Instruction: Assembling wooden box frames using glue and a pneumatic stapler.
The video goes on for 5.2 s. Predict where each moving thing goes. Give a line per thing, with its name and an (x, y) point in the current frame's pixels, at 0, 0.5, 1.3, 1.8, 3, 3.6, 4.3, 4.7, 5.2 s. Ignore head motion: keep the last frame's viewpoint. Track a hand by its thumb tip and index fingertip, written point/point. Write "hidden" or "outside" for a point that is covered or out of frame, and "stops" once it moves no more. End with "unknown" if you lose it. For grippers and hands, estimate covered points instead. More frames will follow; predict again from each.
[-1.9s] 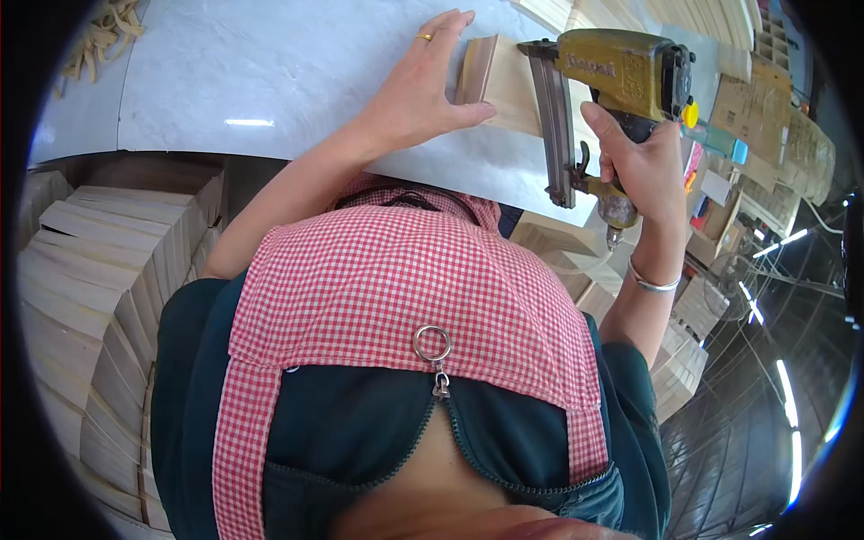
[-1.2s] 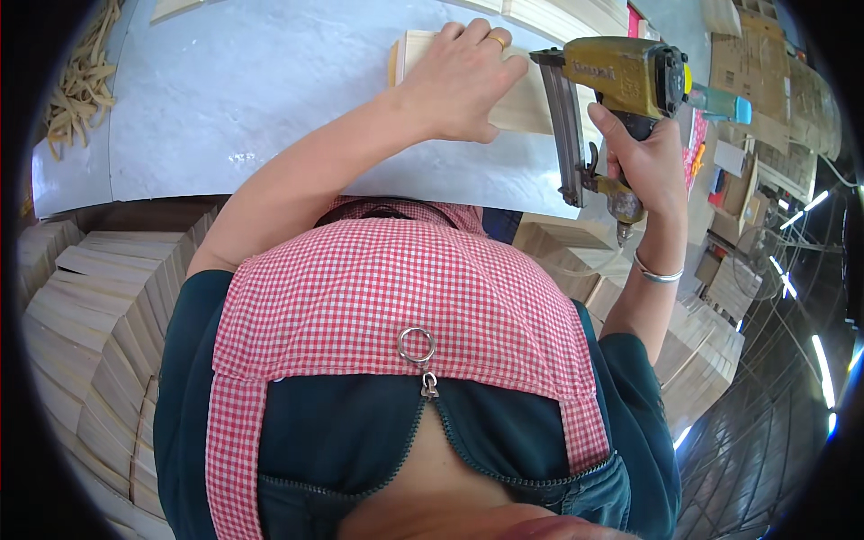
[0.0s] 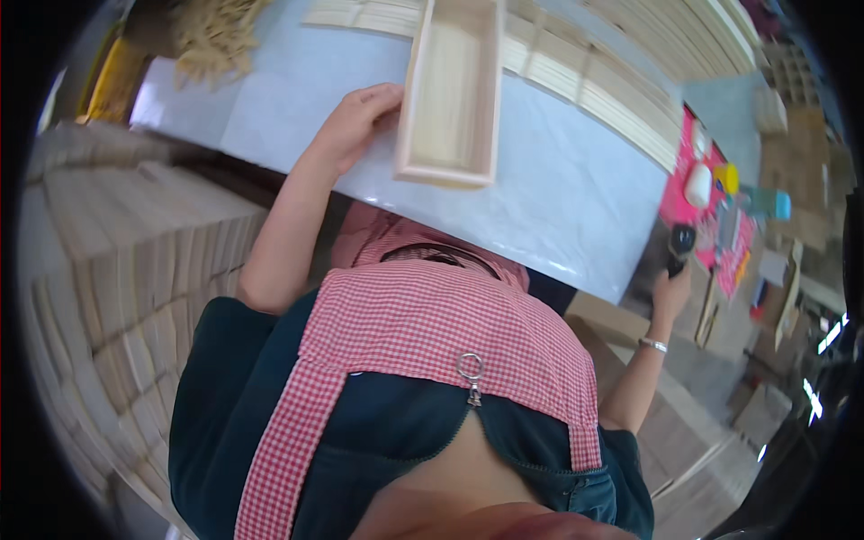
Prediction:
yellow pneumatic stapler: (679, 251) (658, 267) stops
wooden box with bottom: (452, 88) (419, 98) hidden hidden hidden hidden hidden hidden hidden
folding wooden frame: (553, 70) (553, 70) (553, 70) (553, 70) (505, 68) (499, 82) (462, 143) (459, 146) (447, 140)
left hand: (402, 102)/(415, 93) (413, 185)/(420, 162) (129, 439)/(119, 473) (76, 406)/(64, 406) (336, 28)/outside (347, 87)/(371, 67) (409, 89)/(400, 77) (394, 143)/(392, 81) (392, 160)/(389, 86)
right hand: (666, 271)/(684, 259) (628, 212)/(634, 199) (534, 176)/(526, 167) (538, 177)/(530, 165) (634, 146)/(634, 133) (576, 160)/(574, 136) (463, 165)/(481, 159) (468, 168)/(484, 161) (399, 169)/(372, 152)

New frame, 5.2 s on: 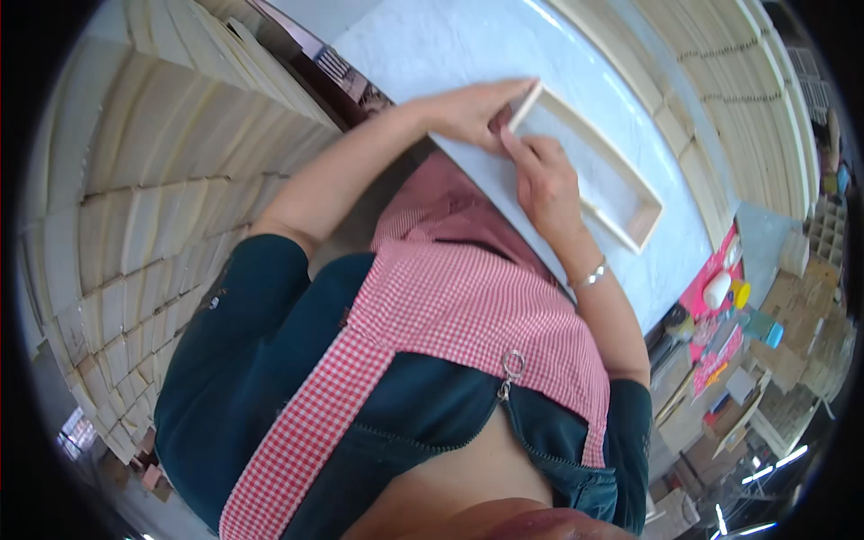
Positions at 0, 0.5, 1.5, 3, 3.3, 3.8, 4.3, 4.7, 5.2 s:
folding wooden frame: (587, 165) (546, 152) (574, 154) (585, 168) (583, 165) (576, 165) (580, 164) (579, 162) (575, 158)
tan rubber band: hidden hidden hidden (557, 131) (578, 168) (557, 179) hidden hidden hidden
left hand: (506, 151)/(537, 83) (501, 163)/(534, 110) (498, 150)/(533, 85) (500, 143)/(535, 79) (495, 150)/(532, 81) (493, 142)/(508, 83) (501, 114)/(503, 113) (493, 110)/(497, 113) (511, 125)/(495, 102)
right hand: (517, 163)/(504, 135) (451, 15)/(454, 11) (619, 52)/(620, 53) (491, 159)/(495, 155) (585, 235)/(584, 233) (640, 229)/(646, 205) (637, 228)/(642, 203) (637, 228)/(641, 199) (635, 220)/(645, 194)

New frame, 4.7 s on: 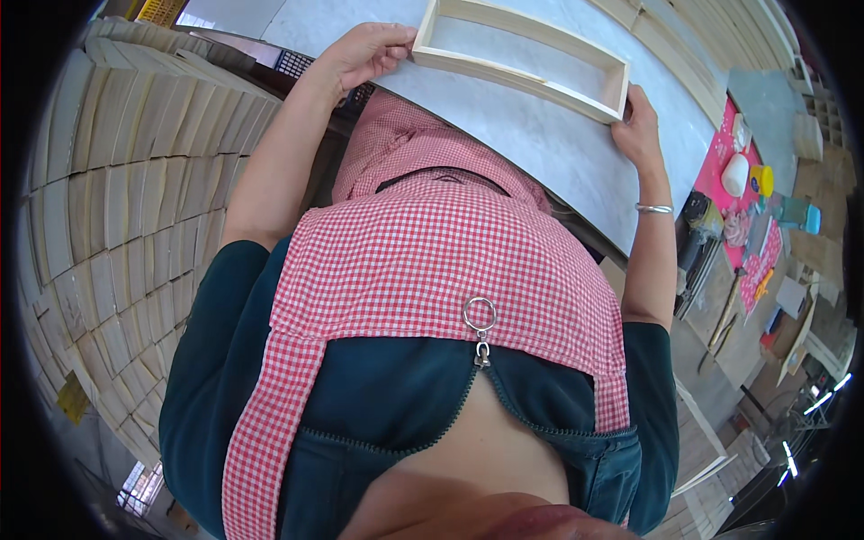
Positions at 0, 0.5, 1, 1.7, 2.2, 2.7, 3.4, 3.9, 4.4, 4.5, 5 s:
folding wooden frame: (521, 58) (519, 58) (543, 59) (558, 55) (558, 46) (583, 39) (558, 72) (569, 56) (564, 57) stops
white glue bottle with red nozzle: (736, 174) (736, 174) (736, 174) (736, 174) (736, 174) (736, 174) (739, 176) (733, 130) (568, 43) (563, 39) (572, 14)
left hand: (412, 35)/(421, 38) (438, 44)/(425, 35) (434, 33)/outside outside/(448, 27) outside/(454, 15) outside (435, 31)/(443, 19) (556, 91)/(579, 81) (555, 126)/(569, 105) stops
right hand: (619, 117)/(611, 84) (614, 110)/(614, 78) (648, 93)/(641, 81) (669, 68)/(642, 110) (659, 65)/(640, 103) (678, 92)/(660, 106) (727, 170)/(740, 192) (740, 144)/(742, 150) (576, 57)/(607, 37) (569, 53)/(601, 32) (571, 26)/(608, 13)

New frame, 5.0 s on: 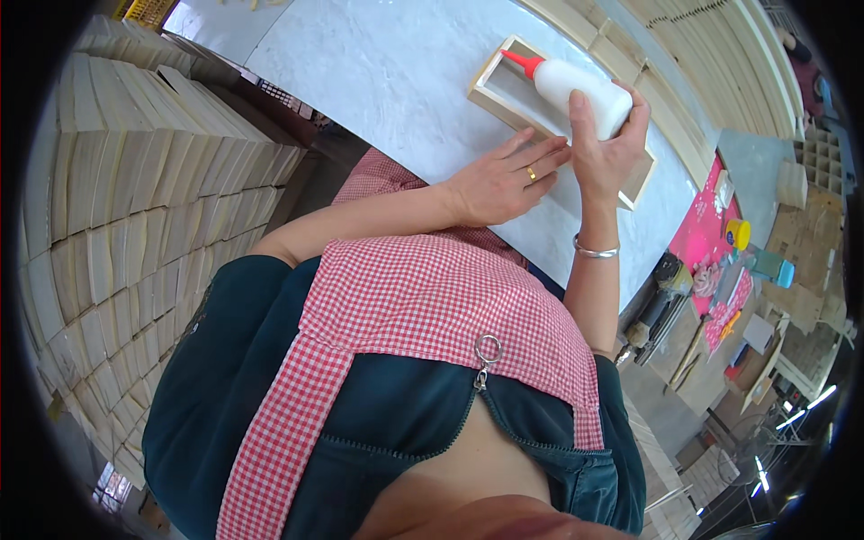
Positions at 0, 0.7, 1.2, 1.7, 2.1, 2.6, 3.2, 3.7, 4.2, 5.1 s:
white glue bottle with red nozzle: (578, 93) (632, 126) (677, 191) (687, 218) (676, 253) (579, 152) (614, 180) (664, 251) (707, 249) (712, 231)
left hand: (539, 193)/(552, 174) (537, 189)/(546, 174) (531, 192)/(543, 176) (529, 191)/(540, 176) (529, 188)/(541, 174) (534, 190)/(539, 174) (536, 191)/(542, 171) (532, 191)/(538, 171) (521, 188)/(534, 168) (513, 179)/(530, 160)
right hand: (572, 97)/(614, 84) (628, 123)/(661, 126) (677, 190)/(700, 199) (689, 216)/(708, 228) (680, 250)/(699, 259) (587, 154)/(614, 150) (619, 179)/(648, 178) (671, 248)/(686, 253) (705, 249)/(714, 266) (754, 409)/(740, 429)

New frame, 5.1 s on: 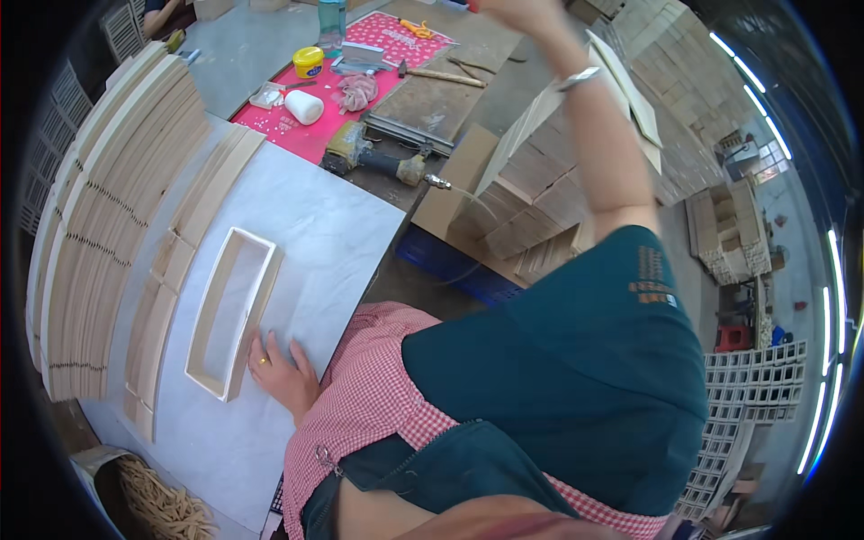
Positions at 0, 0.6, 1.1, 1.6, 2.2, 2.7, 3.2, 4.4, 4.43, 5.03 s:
folding wooden frame: (232, 313) (232, 313) (232, 313) (251, 330) (251, 342) (258, 323) (255, 331) hidden hidden (255, 336)
thin wooden panel: hidden (618, 76) (242, 155) (220, 327) (221, 336) (228, 312) (229, 316) (230, 328) (230, 328) (235, 323)
left hand: (292, 344)/(272, 334) (296, 340)/(275, 332) (263, 381)/(249, 380) (234, 391)/(226, 393) (232, 397)/(228, 399) (232, 404)/(224, 403) (234, 411)/(225, 411) (275, 293)/(247, 292) stops
right hand: outside (624, 92)/(645, 112) (326, 154)/(280, 109) (254, 276)/(205, 268) (219, 309)/(201, 287) (292, 231)/(284, 225) (289, 247)/(287, 246) (247, 239)/(251, 239) (250, 238)/(254, 238) (265, 237)/(266, 239)

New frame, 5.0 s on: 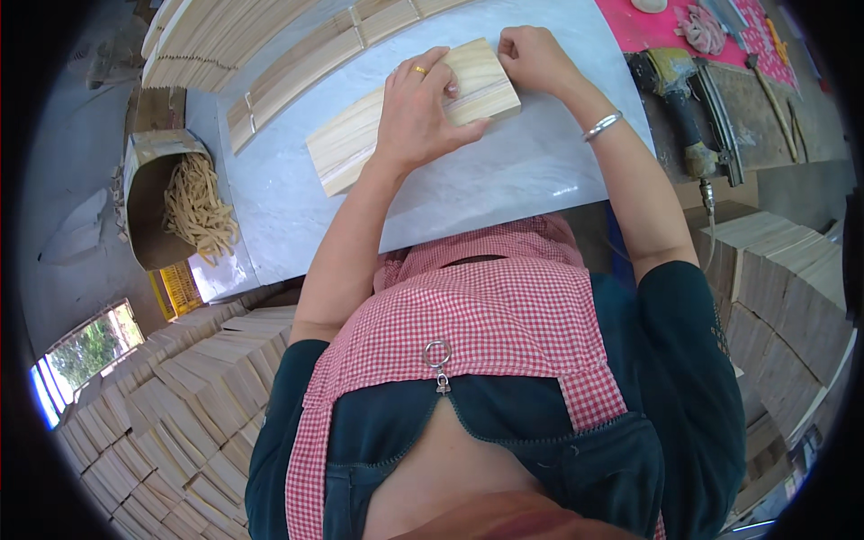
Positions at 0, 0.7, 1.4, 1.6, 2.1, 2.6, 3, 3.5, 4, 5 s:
yellow pneumatic stapler: (683, 105) (688, 82) (597, 118) (592, 115) (578, 89) (571, 57) (546, 29) (567, 37) (569, 109) (455, 176)
folding wooden frame: (419, 142) (427, 136) (433, 134) (430, 138) (430, 138) (435, 140) (436, 141) (442, 143) (462, 132) (427, 127)
thin wooden panel: (409, 117) (412, 113) (414, 117) (413, 119) (416, 119) (412, 117) (413, 116) (415, 118) (432, 107) (420, 99)
left hand: (475, 122)/(447, 96) (493, 100)/(461, 71) (501, 112)/(474, 83) (500, 113)/(472, 84) (498, 113)/(473, 81) (496, 110)/(470, 72) (497, 109)/(473, 72) (398, 168)/(373, 132) (428, 150)/(399, 121) (414, 176)/(388, 139)
right hand: (509, 62)/(509, 64) (682, 101)/(703, 96) (586, 130)/(610, 143) (583, 127)/(606, 138) (566, 96)/(596, 116) (560, 63)/(596, 82) (540, 35)/(580, 50) (559, 44)/(599, 61) (563, 123)/(587, 125) (463, 198)/(484, 173)

